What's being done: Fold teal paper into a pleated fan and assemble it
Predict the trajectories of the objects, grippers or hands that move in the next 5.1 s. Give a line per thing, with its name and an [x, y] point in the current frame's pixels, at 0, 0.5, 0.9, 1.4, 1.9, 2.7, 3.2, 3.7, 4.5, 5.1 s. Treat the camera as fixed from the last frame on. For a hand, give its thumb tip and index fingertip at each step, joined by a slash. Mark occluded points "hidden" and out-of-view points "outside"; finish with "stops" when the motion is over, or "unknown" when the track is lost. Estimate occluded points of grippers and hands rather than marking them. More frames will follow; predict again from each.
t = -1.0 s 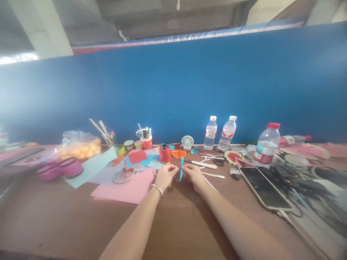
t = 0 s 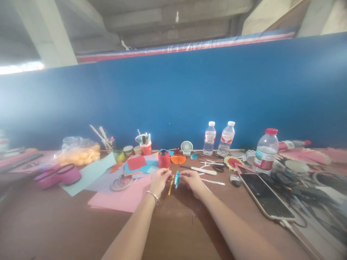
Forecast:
left hand: [171, 172]/[172, 175] [169, 172]/[170, 175] [174, 175]/[176, 174] [177, 177]/[176, 180] stops

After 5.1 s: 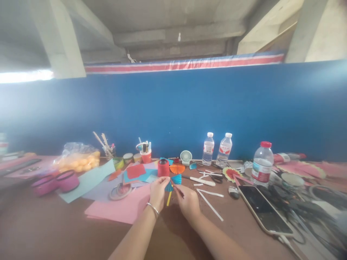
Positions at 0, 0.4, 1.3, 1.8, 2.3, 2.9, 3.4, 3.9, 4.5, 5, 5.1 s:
teal pleated paper fan: [173, 183] [173, 182] [167, 183] [181, 197] [173, 183] [171, 183] [182, 198] [172, 183] [178, 194] [176, 183] [173, 182]
left hand: [170, 179]/[171, 181] [169, 177]/[170, 178] [167, 179]/[169, 178] [178, 189]/[178, 191] [170, 181]/[170, 182] [169, 179]/[171, 181] [178, 192]/[179, 194] unknown
right hand: [176, 188]/[172, 188] [177, 191]/[173, 186] [183, 184]/[181, 186] [183, 177]/[183, 180] [174, 188]/[171, 189] [179, 185]/[177, 189] [180, 181]/[180, 185] [176, 191]/[172, 193] [183, 181]/[183, 185] [175, 190]/[172, 193] [175, 192]/[171, 194]

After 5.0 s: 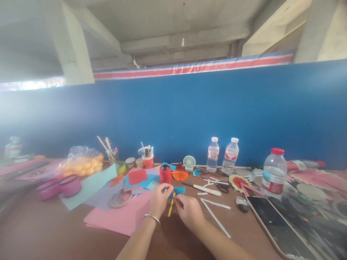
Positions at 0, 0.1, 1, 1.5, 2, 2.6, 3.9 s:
teal pleated paper fan: [178, 191] [176, 191] [174, 203] [171, 188] [170, 187] [168, 188] [182, 182]
left hand: [172, 189]/[174, 190] [170, 186]/[171, 187] [176, 196]/[178, 198] [168, 184]/[169, 185] [171, 188]/[170, 188] [171, 191]/[171, 190] [181, 198]/[179, 193]
right hand: [177, 200]/[173, 202] [177, 201]/[173, 203] [179, 197]/[177, 201] [180, 195]/[178, 200] [182, 191]/[180, 195] [182, 189]/[180, 191] [187, 185]/[187, 189]

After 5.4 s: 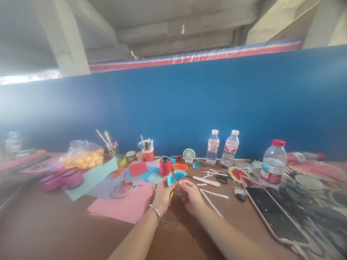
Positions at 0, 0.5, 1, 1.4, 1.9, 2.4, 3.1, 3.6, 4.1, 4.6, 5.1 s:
teal pleated paper fan: [176, 177] [176, 176] [177, 176] [177, 175] [179, 175] [176, 177] [176, 194] [172, 188] [177, 194] [182, 195] [179, 196]
left hand: [178, 182]/[177, 178] [177, 182]/[177, 181] [177, 181]/[178, 180] [176, 181]/[177, 179] [177, 184]/[179, 182] [177, 184]/[179, 186] [176, 186]/[178, 187] [171, 180]/[171, 183] [176, 186]/[178, 188] [180, 188]/[182, 190] [177, 187]/[178, 188]
right hand: [180, 182]/[180, 184] [180, 183]/[180, 184] [181, 182]/[181, 184] [179, 183]/[178, 184] [182, 180]/[181, 184] [181, 181]/[182, 188] [181, 184]/[181, 187] [177, 186]/[175, 191] [180, 183]/[177, 184] [183, 181]/[182, 184] [182, 184]/[178, 184]

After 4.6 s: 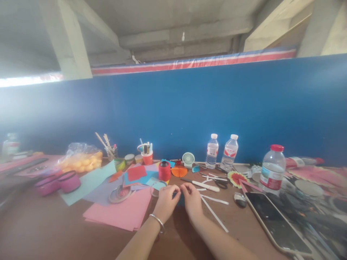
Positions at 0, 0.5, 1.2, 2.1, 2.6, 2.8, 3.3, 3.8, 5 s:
teal pleated paper fan: [181, 201] [178, 202] [173, 213] [175, 210] [174, 206] [174, 206] [173, 205] [176, 203] [176, 203]
left hand: [179, 193]/[181, 196] [176, 192]/[177, 194] [175, 195]/[177, 197] [175, 191]/[173, 195] [175, 190]/[172, 193] [174, 191]/[171, 194] [175, 191]/[174, 190] [176, 193]/[176, 195] [178, 193]/[177, 195]
right hand: [183, 186]/[181, 188] [181, 189]/[177, 189] [177, 198]/[175, 203] [177, 197]/[174, 198] [177, 197]/[173, 197] [177, 198]/[173, 197] [180, 193]/[178, 197] [181, 193]/[180, 196] [181, 194]/[180, 194]

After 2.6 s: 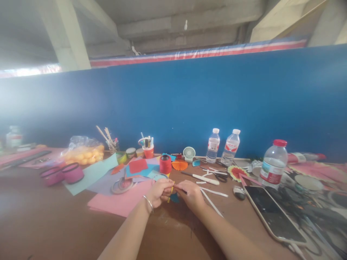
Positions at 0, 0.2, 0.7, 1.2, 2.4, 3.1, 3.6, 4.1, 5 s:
teal pleated paper fan: [175, 197] [174, 197] [174, 196] [176, 195] [176, 194] [175, 193] [176, 193] [177, 192] [182, 190]
right hand: [177, 189]/[173, 189] [177, 190]/[173, 189] [180, 185]/[178, 189] [181, 185]/[180, 189] [182, 186]/[180, 186] [182, 185]/[179, 185] [184, 187]/[179, 186] [181, 185]/[177, 185] [185, 180]/[182, 184]

